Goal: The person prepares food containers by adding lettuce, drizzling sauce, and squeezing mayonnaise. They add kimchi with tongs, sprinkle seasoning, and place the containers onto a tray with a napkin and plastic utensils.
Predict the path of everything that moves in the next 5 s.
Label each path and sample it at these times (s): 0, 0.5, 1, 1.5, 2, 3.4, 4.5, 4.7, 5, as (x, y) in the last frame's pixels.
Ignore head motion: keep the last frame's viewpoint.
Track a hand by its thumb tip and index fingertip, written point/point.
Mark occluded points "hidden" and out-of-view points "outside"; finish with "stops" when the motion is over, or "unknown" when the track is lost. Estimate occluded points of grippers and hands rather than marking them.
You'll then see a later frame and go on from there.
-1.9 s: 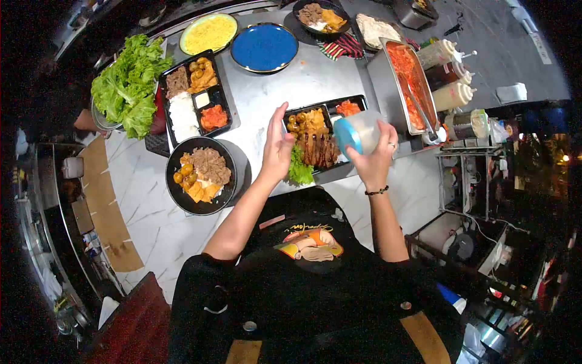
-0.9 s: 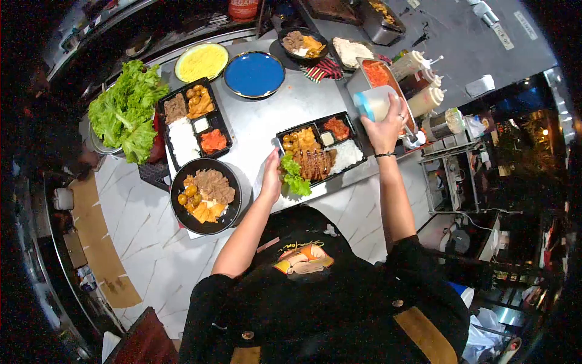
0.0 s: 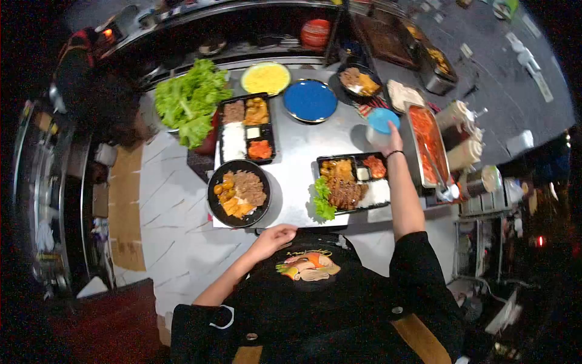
black bento box with glazed meat, rice and lettuce: (354, 184) (354, 184) (354, 184) (354, 184) (354, 184) (354, 184) (341, 194) (332, 190) (335, 175)
black serving tray: hidden hidden hidden (291, 207) (287, 209) (297, 275) (353, 223) (351, 210) (350, 201)
left hand: (292, 233)/(295, 228) (300, 252)/(299, 251) (319, 298)/(312, 299) (326, 311)/(314, 314) (310, 307)/(298, 308) (272, 314)/(268, 307) (318, 251)/(307, 242) (319, 240)/(307, 230) (315, 239)/(303, 226)
right hand: (389, 118)/(382, 118) (376, 236)/(375, 226) (387, 259)/(388, 252) (312, 203)/(312, 207) (313, 198)/(313, 201) (373, 224)/(369, 231) (358, 214)/(359, 212) (347, 210)/(348, 208) (346, 195)/(346, 194)

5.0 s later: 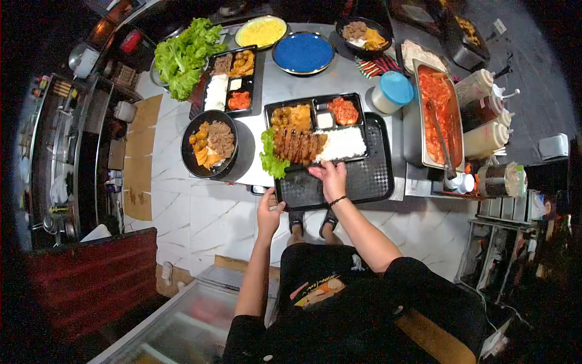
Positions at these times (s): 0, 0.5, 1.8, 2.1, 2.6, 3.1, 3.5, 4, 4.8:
white paper napkins: hidden hidden (536, 208) (536, 208) (536, 208) (536, 208) (536, 208) (536, 213) (531, 179)
left hand: (284, 203)/(274, 186) (288, 203)/(275, 183) (276, 251)/(274, 248) (307, 247)/(301, 240) (453, 209)/(449, 195) (516, 223)/(510, 222) (535, 242)/(534, 238) (542, 214)/(543, 209) (538, 175)/(539, 175)
right hand: (324, 158)/(326, 157) (320, 150)/(326, 156) (395, 275)/(393, 270) (519, 154)/(518, 152) (504, 124)/(505, 123) (546, 213)/(551, 205) (537, 256)/(539, 252) (536, 244)/(537, 244) (542, 213)/(541, 213)

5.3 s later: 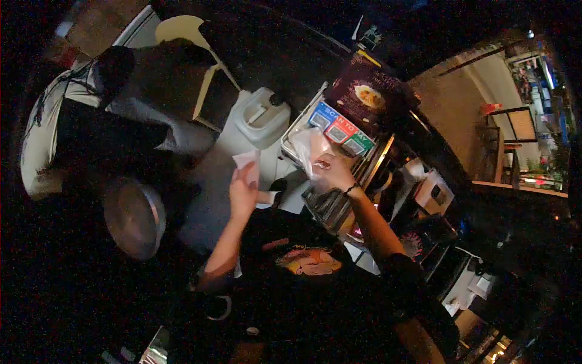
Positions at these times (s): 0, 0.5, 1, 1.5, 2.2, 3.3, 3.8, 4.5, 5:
white paper napkins: (246, 166) (331, 153) (290, 190) (263, 212) (265, 159) (214, 304) outside outside outside
left hand: (256, 180)/(253, 163) (322, 178)/(323, 163) (297, 223)/(292, 215) (260, 213)/(230, 203) (272, 176)/(265, 168) (206, 335)/(180, 334) outside outside outside
right hand: (313, 168)/(317, 161) (366, 130)/(366, 131) (307, 248)/(313, 240) (350, 142)/(356, 132) (275, 185)/(275, 173) (219, 311)/(204, 288) outside outside outside

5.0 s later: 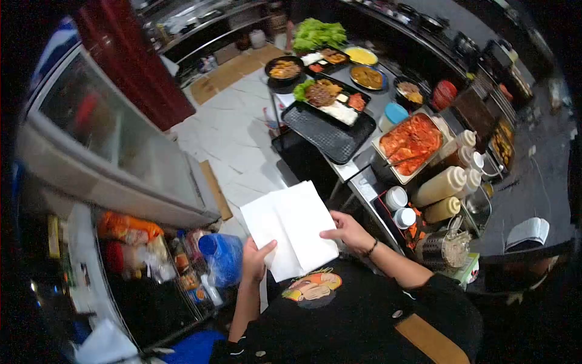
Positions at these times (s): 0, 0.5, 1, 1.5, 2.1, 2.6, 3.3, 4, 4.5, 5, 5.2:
white paper napkins: (290, 229) (305, 129) (330, 116) (307, 127) (301, 120) (335, 132) (360, 141) (366, 132) (362, 134) stops
left hand: (276, 240)/(272, 229) (285, 120)/(300, 119) (304, 102)/(320, 78) (299, 105)/(300, 101) (278, 113)/(283, 104) (332, 111)/(344, 105) (371, 124)/(380, 120) (361, 143)/(366, 136) (360, 130)/(359, 125) (379, 109)/(378, 107) (412, 123)/(414, 123)
right hand: (321, 232)/(318, 219) (309, 124)/(312, 123) (334, 117)/(340, 118) (326, 131)/(351, 124) (312, 134)/(322, 126) (339, 147)/(349, 150) (352, 150)/(359, 151) (474, 207)/(474, 210) (464, 216)/(466, 218) (487, 204)/(486, 208) (494, 214)/(493, 216)

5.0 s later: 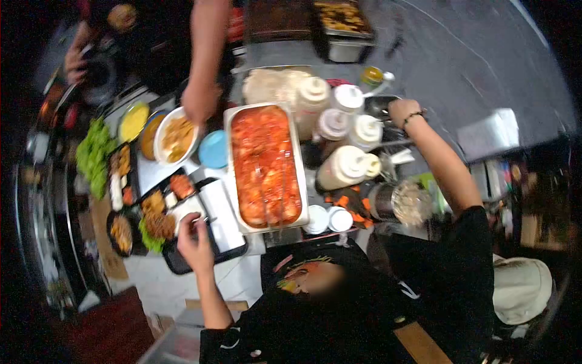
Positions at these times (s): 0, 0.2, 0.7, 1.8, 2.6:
dark plastic fork: hidden (402, 119) (372, 178) (183, 272) (196, 281)
left hand: (201, 218)/(199, 214) (244, 217)/(244, 212) (388, 186)/(395, 192) (196, 256)/(201, 266) (201, 270)/(207, 277)
right hand: (395, 110)/(396, 111) (418, 124)/(417, 123) (381, 216)/(381, 210) (375, 124)/(368, 119) (382, 120)/(380, 116)

